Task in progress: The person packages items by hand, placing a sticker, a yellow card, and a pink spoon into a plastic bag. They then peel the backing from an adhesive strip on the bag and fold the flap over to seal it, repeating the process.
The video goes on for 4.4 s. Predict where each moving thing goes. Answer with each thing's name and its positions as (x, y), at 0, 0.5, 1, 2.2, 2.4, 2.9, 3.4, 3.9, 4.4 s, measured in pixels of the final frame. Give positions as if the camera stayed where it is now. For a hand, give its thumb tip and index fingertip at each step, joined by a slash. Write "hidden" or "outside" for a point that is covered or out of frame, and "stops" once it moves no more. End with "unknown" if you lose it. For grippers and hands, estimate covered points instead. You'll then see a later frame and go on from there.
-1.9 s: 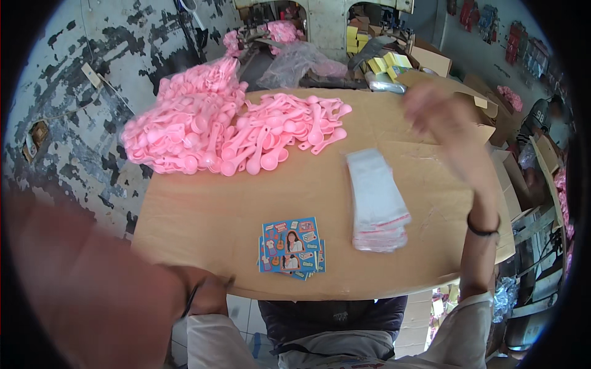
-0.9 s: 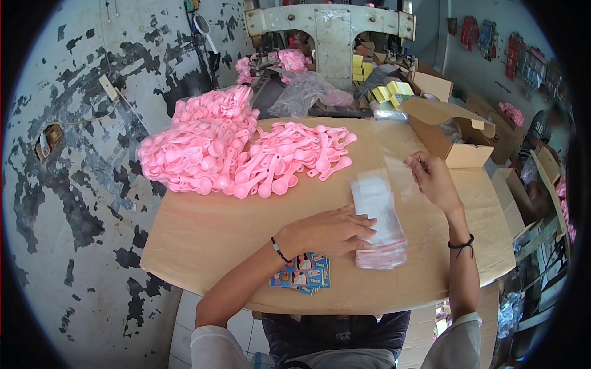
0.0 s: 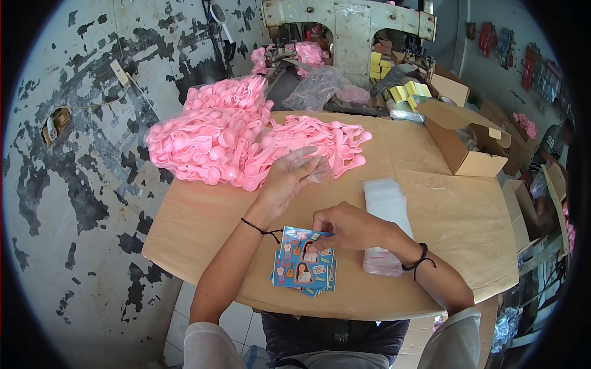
clear plastic bag: (297, 164) (274, 148) (272, 152) (313, 160) (321, 164) (297, 152) (304, 159) (302, 158) (315, 169)
blue sticker card with yellow back: (307, 245) (314, 224) (326, 201) (327, 169) (326, 165) (273, 151) (286, 157) (286, 158) (301, 168)
pink plastic spoon: hidden hidden hidden hidden hidden hidden (349, 151) (343, 157) (340, 168)
left hand: (314, 156)/(316, 150) (313, 152)/(310, 148) (309, 150)/(310, 146) (321, 158)/(326, 144) (294, 141)/(312, 127) (301, 149)/(304, 135) (310, 160)/(308, 143) (305, 151)/(304, 137) (323, 167)/(328, 153)
right hand: (312, 248)/(322, 236) (320, 224)/(320, 221) (334, 204)/(332, 203) (341, 173)/(340, 179) (340, 169)/(340, 180) (348, 155)/(348, 160) (355, 158)/(350, 149) (351, 164)/(346, 152) (346, 163)/(352, 165)

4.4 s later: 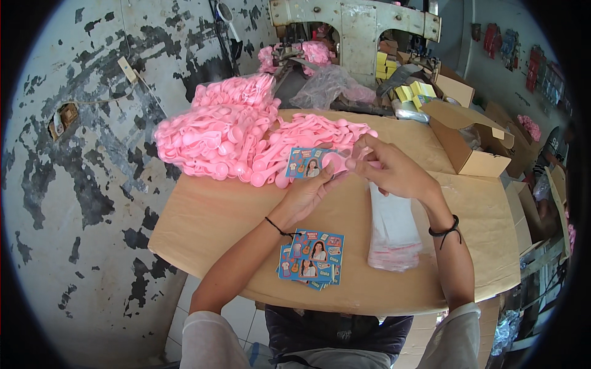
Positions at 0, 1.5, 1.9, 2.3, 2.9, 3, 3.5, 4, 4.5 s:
clear plastic bag: (321, 164) (342, 194) (336, 187) (327, 194) (330, 195) (329, 196) (333, 187) (338, 190) (353, 193)
blue sticker card with yellow back: (307, 163) (341, 208) (331, 203) (318, 213) (315, 215) (313, 215) (333, 200) (335, 201) (352, 202)
pink plastic spoon: (345, 164) (336, 187) (329, 179) hidden hidden hidden (324, 173) (335, 173) (349, 172)
thin adhesive backing strip: hidden hidden hidden hidden hidden (343, 164) (416, 151) hidden hidden
left hand: (329, 163)/(334, 150) (343, 184)/(349, 171) (328, 157)/(338, 155) (333, 165)/(337, 159) (333, 172)/(339, 164) (334, 172)/(341, 164) (317, 150)/(325, 144) (331, 162)/(339, 161) (344, 170)/(349, 167)
right hand: (352, 159)/(357, 161) (354, 154)/(352, 146) (355, 151)/(352, 140) (347, 160)/(345, 149) (349, 167)/(348, 158) (348, 169)/(348, 161) (418, 126)/(409, 124) (414, 144)/(411, 137) (361, 182)/(355, 174)

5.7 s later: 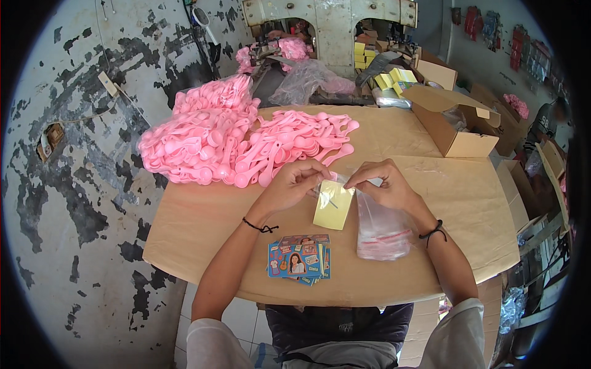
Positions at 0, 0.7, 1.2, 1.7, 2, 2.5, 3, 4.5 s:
clear plastic bag: (333, 201) (338, 198) (465, 163) hidden hidden hidden hidden hidden
blue sticker card with yellow back: (332, 206) (337, 202) (457, 173) hidden hidden hidden hidden hidden
clear plastic bag: hidden hidden hidden (380, 210) (380, 210) (398, 202) (319, 164) (278, 158)
blue sticker card with yellow back: hidden hidden (293, 262) (293, 262) (293, 262) (293, 262) (293, 262) (297, 143)
left hand: (322, 178)/(329, 178) (333, 196)/(329, 183) (310, 166)/(310, 159) (309, 188)/(310, 184) (328, 209)/(334, 200) (331, 203)/(336, 193) (306, 147)/(326, 145) (293, 149)/(297, 141)
right hand: (359, 185)/(348, 183) (361, 173)/(355, 170) (482, 169)/(481, 144) (476, 325)/(473, 325) (465, 253)/(465, 243) (405, 190)/(412, 171) (305, 141)/(309, 133) (308, 160)/(295, 144)

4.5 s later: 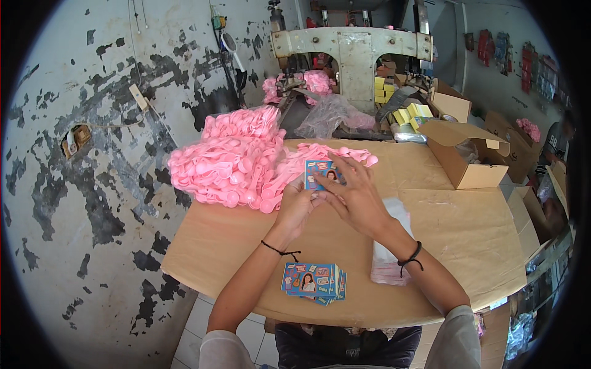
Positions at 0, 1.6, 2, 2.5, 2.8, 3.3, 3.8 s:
clear plastic bag: (303, 187) (285, 171) (274, 166) (290, 176) (294, 178) (319, 181) (326, 186)
blue sticker card with yellow back: (324, 175) (342, 172) (340, 174) (340, 175) (337, 178) (327, 182) (318, 186)
left hand: (318, 180)/(322, 173) (299, 164)/(308, 170) (297, 161)/(309, 171) (304, 165)/(311, 172) (307, 165)/(317, 173) (334, 183)/(336, 176) (321, 175)/(328, 158)
right hand: (332, 191)/(321, 176) (344, 177)/(343, 175) (343, 180)/(343, 181) (341, 181)/(342, 183) (338, 185)/(339, 188) (334, 188)/(333, 190) (331, 187)/(332, 190)

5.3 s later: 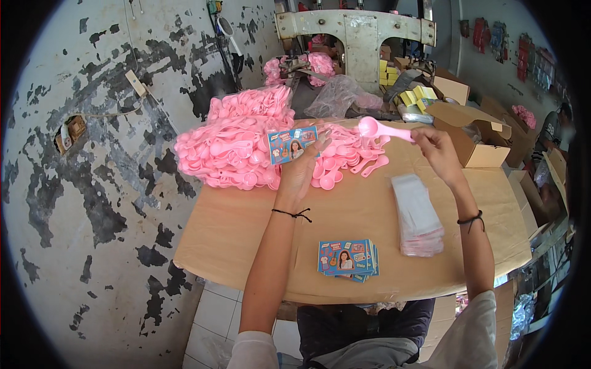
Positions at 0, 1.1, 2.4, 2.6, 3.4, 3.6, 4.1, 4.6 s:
clear plastic bag: (303, 143) (405, 153) (364, 186) (369, 187) (364, 194) (365, 193) (360, 190) (372, 192)
blue sticker card with yellow back: (293, 145) (404, 167) (362, 204) (366, 204) (360, 213) (365, 207) (359, 200) (370, 204)
pink plastic spoon: (384, 130) (403, 155) (364, 184) (369, 185) (362, 191) (362, 182) (359, 178) (371, 181)
thin adhesive backing strip: hidden hidden hidden (368, 159) (381, 167) (424, 144) hidden hidden
left hand: (319, 142)/(309, 121) (323, 152)/(333, 146) (359, 164)/(369, 162) (360, 163)/(368, 159) (363, 172)/(365, 165) (352, 157)/(365, 159) (353, 163)/(363, 165) (368, 162)/(373, 159)
right hand: (416, 135)/(410, 136) (411, 135)/(408, 134) (375, 160)/(374, 157) (380, 152)/(379, 141) (382, 154)/(383, 148) (423, 130)/(420, 133) (410, 136)/(405, 132) (377, 176)/(372, 171)

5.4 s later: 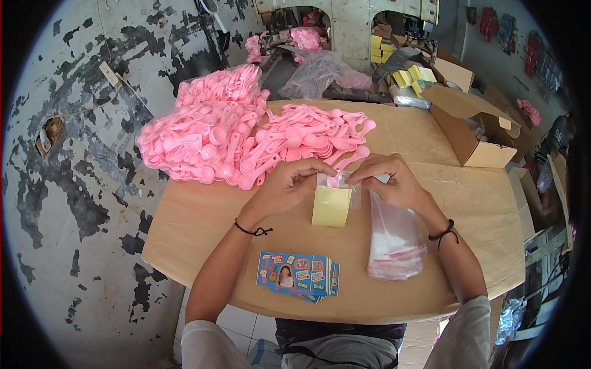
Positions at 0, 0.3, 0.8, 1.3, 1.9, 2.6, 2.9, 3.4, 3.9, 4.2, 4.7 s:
clear plastic bag: (332, 198) (331, 199) (337, 199) (495, 314) hidden hidden hidden hidden hidden hidden hidden
blue sticker card with yellow back: (331, 207) (330, 208) (337, 208) (489, 320) hidden hidden hidden hidden hidden hidden hidden
stack of blue sticker cards: (297, 276) (297, 276) (297, 276) (306, 274) (322, 271) (317, 274) stops
clear plastic bag: hidden hidden hidden (396, 223) (396, 223) (396, 214) (410, 205) (321, 170) (291, 158) (272, 151) (284, 157)
blue sticker card with yellow back: hidden hidden hidden hidden hidden (311, 278) (311, 278) (311, 278) (305, 251) (343, 191) (336, 165)
left hand: (320, 178)/(333, 173) (317, 178)/(327, 179) (331, 199)/(323, 185) (291, 308)/(318, 250) (324, 294)/(341, 257) (371, 252)/(388, 238) (371, 252)/(387, 238) (302, 140)/(319, 132) (304, 148)/(306, 139) (290, 141)/(294, 135) (297, 147)/(297, 142)
right hand: (365, 182)/(349, 178) (366, 184)/(350, 182) (354, 180)/(351, 168) (512, 312)/(519, 297) (471, 245)/(468, 235) (414, 213)/(422, 220) (428, 181)/(431, 185) (336, 173)/(345, 162) (311, 255)/(318, 243) (349, 193)/(345, 195) (344, 168)/(340, 168)

